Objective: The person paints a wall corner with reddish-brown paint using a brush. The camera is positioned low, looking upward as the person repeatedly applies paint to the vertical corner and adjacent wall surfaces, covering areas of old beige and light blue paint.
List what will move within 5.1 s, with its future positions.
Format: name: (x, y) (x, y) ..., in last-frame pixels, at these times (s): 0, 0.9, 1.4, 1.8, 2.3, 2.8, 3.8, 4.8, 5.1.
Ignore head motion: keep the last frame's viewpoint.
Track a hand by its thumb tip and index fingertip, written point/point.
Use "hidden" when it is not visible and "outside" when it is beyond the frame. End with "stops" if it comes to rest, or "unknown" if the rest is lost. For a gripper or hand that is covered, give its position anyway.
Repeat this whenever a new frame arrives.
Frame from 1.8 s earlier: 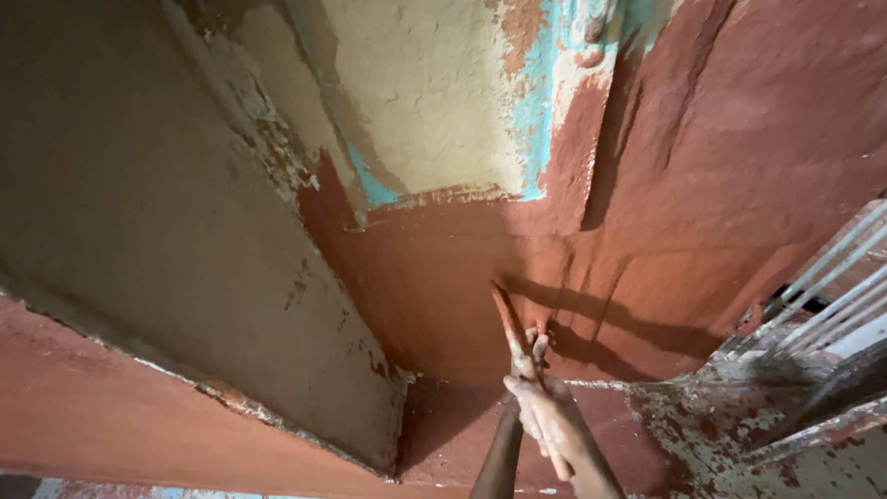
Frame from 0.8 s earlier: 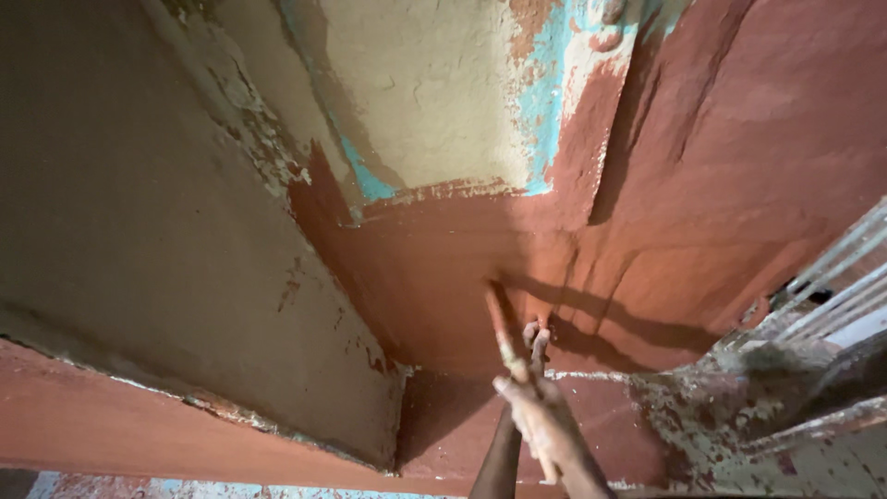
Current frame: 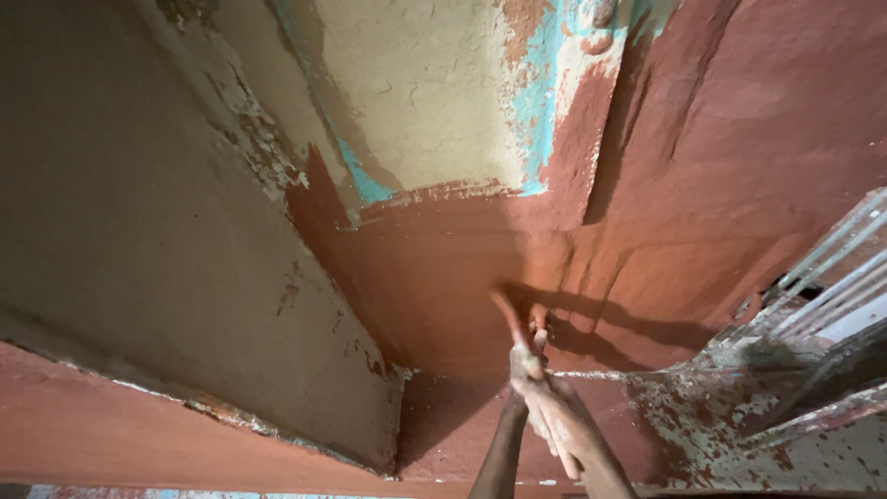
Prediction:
wide wooden-handled paintbrush: (532, 369) (538, 362) (611, 350) (569, 354) (589, 354) (556, 358) (562, 364) (585, 366) (520, 375)
right hand: (521, 380)/(525, 392) (527, 373)/(526, 383) (595, 356)/(595, 376) (552, 368)/(547, 371) (575, 369)/(576, 378) (542, 375)/(539, 381) (547, 381)/(549, 376) (565, 386)/(568, 374) (518, 411)/(522, 392)

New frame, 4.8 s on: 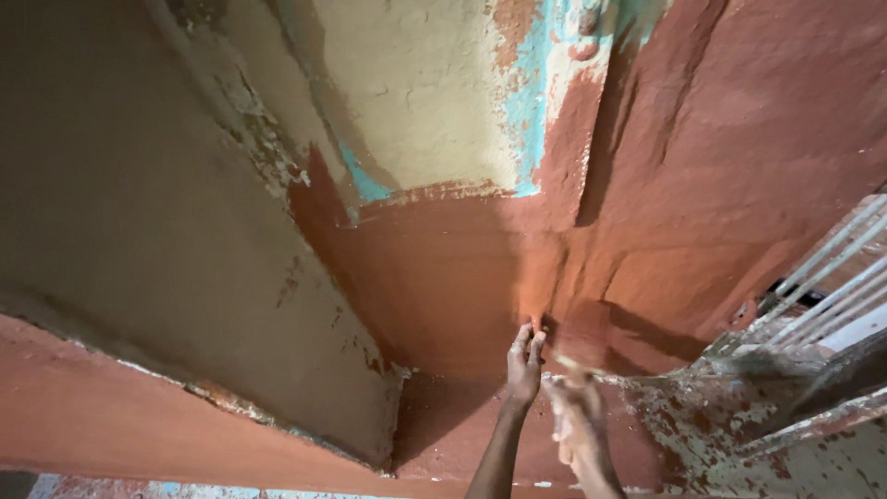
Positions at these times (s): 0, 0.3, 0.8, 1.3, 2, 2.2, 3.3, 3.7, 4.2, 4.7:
wide wooden-handled paintbrush: (578, 367) (512, 375) (618, 367) (562, 361) (531, 368) (591, 359) (526, 376) (629, 358) (533, 363) (606, 349)
left hand: (544, 333)/(540, 314) (541, 333)/(541, 314) (544, 330)/(545, 322) (543, 328)/(545, 319) (548, 330)/(551, 321) (542, 328)/(543, 324) (545, 320)/(545, 315) (546, 326)/(546, 321) (535, 317)/(535, 298) (540, 323)/(543, 318)
right hand: (557, 386)/(562, 375) (509, 410)/(515, 392) (585, 378)/(592, 371) (545, 391)/(552, 381) (528, 406)/(545, 382) (576, 387)/(582, 376) (527, 393)/(535, 413) (616, 371)/(616, 388) (524, 377)/(525, 391) (591, 362)/(600, 391)

